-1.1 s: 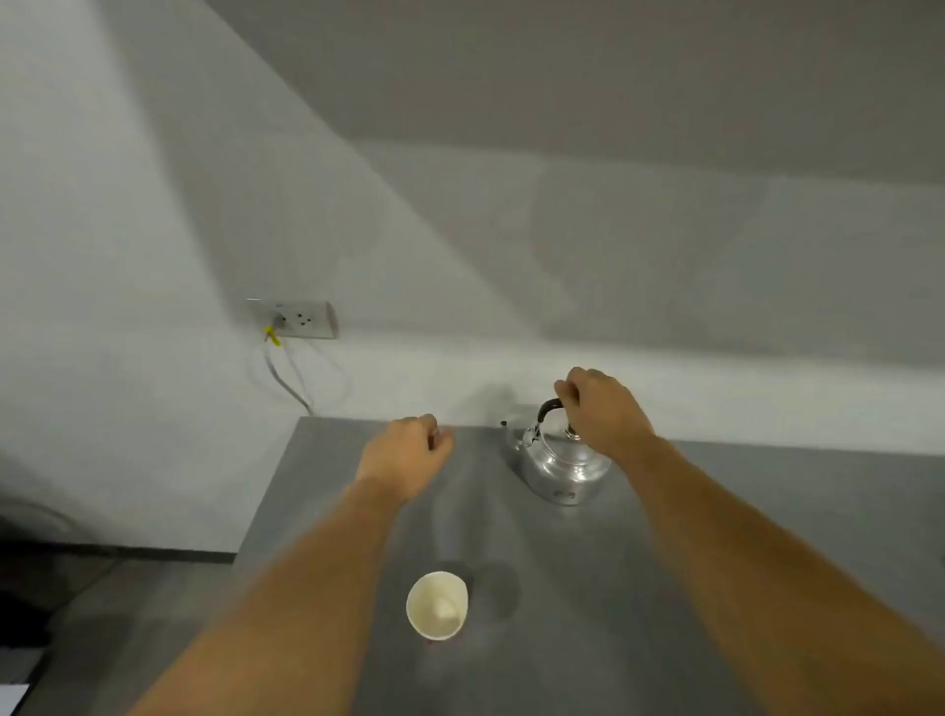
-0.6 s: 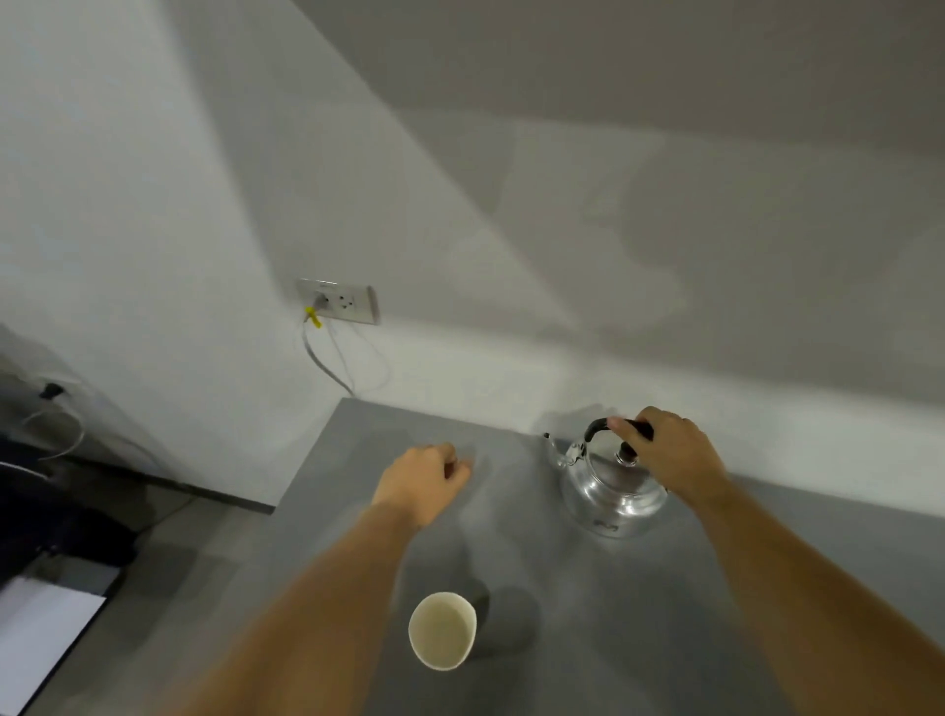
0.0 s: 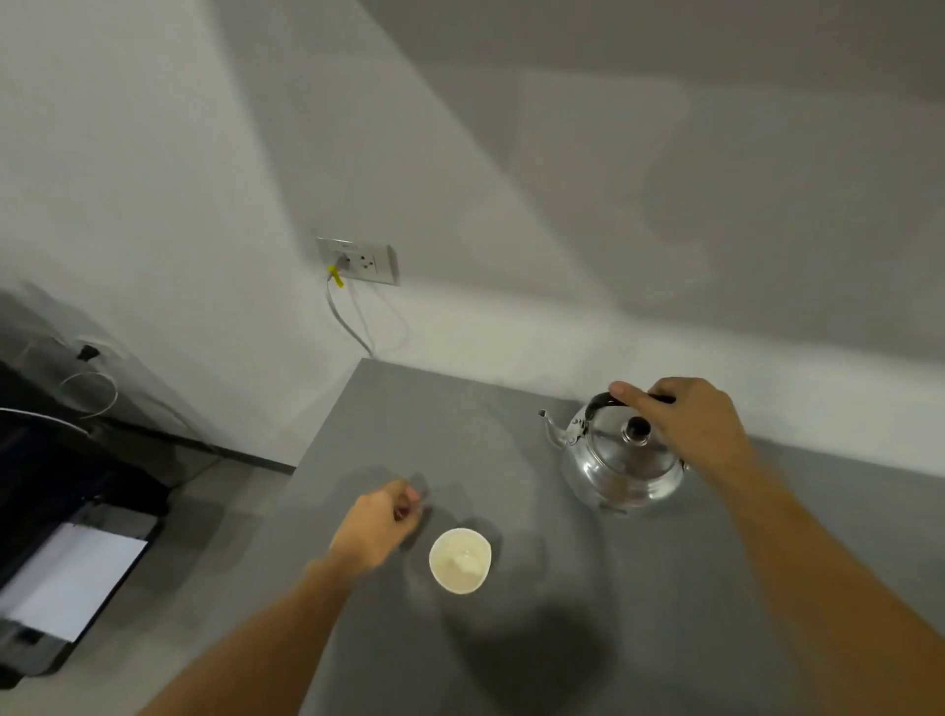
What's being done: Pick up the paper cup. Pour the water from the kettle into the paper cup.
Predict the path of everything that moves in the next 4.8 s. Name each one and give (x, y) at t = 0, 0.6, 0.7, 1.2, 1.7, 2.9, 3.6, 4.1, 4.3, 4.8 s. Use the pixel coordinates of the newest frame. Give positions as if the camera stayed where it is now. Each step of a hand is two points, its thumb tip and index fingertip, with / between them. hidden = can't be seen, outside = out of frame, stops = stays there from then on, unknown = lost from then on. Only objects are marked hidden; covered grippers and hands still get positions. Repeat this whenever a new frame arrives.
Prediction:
silver metal kettle with black handle: (623, 456) (579, 572) (575, 574) (569, 580) (580, 575) (591, 568) (590, 562) (588, 563) (587, 564) (579, 575)
left hand: (417, 514)/(413, 511) (472, 622)/(455, 534) (476, 619)/(462, 541) (478, 607)/(469, 545) stops
right hand: (616, 381)/(643, 421) (513, 492)/(586, 515) (506, 503)/(578, 521) (481, 513)/(543, 525) (476, 513)/(527, 521) (477, 506)/(518, 513) (474, 505)/(513, 509) (474, 510)/(510, 517) (471, 508)/(511, 514) (505, 515)/(573, 534)

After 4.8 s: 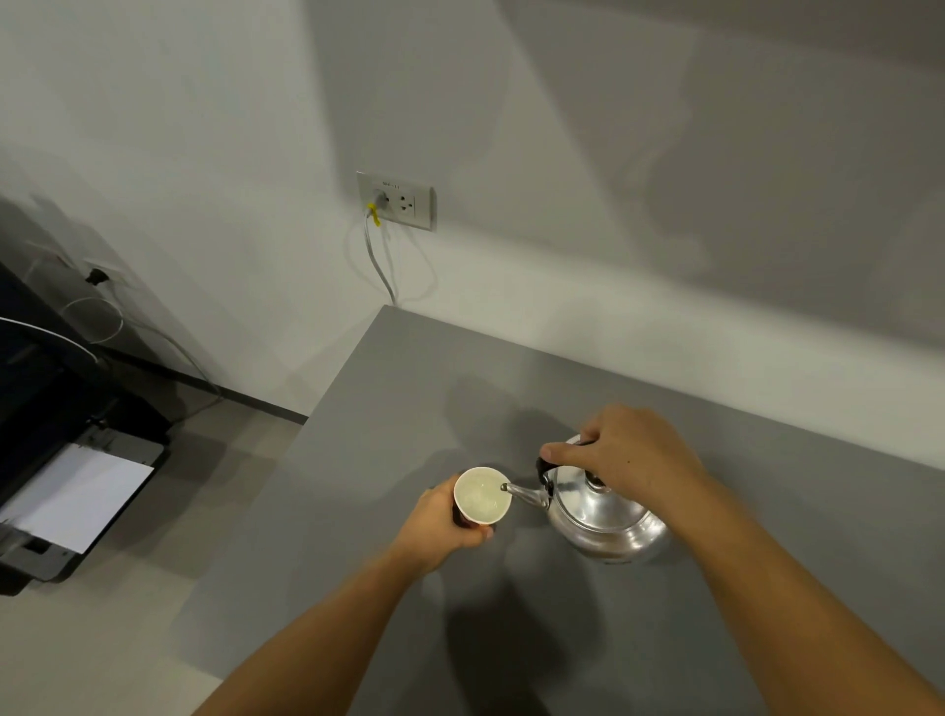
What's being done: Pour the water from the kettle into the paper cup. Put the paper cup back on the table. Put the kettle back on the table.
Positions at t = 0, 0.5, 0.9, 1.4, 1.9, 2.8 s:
silver metal kettle with black handle: (607, 505) (609, 516) (623, 533) (662, 493) (659, 417) (659, 391)
paper cup with white inside: (481, 497) (483, 499) (490, 504) (521, 473) stops
left hand: (490, 537)/(487, 486) (491, 537)/(489, 489) (509, 539)/(485, 487) (497, 420)/(496, 424) (523, 385)/(517, 391) (544, 381)/(534, 386)
right hand: (540, 448)/(603, 469) (575, 454)/(615, 484) (598, 465)/(649, 504) (657, 421)/(699, 470) (683, 337)/(684, 388) (678, 321)/(687, 359)

